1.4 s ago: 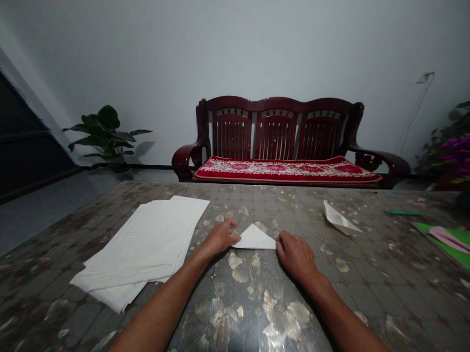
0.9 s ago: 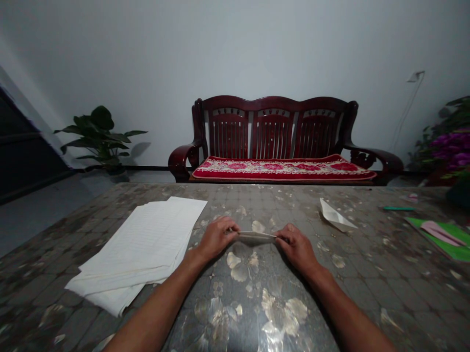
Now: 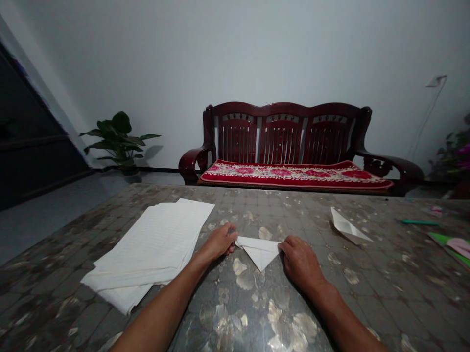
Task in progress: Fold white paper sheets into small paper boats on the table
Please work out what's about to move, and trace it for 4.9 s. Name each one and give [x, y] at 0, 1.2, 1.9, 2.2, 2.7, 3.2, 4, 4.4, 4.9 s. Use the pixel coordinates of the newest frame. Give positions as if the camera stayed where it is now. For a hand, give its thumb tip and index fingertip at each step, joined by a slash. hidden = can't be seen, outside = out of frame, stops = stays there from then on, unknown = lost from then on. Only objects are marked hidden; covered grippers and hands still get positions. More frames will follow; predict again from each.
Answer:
white paper folded into a triangle: [260, 250] [266, 242] [267, 243] [269, 245] [271, 242] [272, 241] [271, 245] stops
right hand: [287, 252]/[280, 252] [265, 252]/[261, 233] [267, 247]/[263, 241] [263, 253]/[261, 249] [268, 250]/[263, 242] [270, 248]/[266, 246] [261, 256]/[259, 249] [263, 253]/[259, 250] [265, 253]/[260, 251]

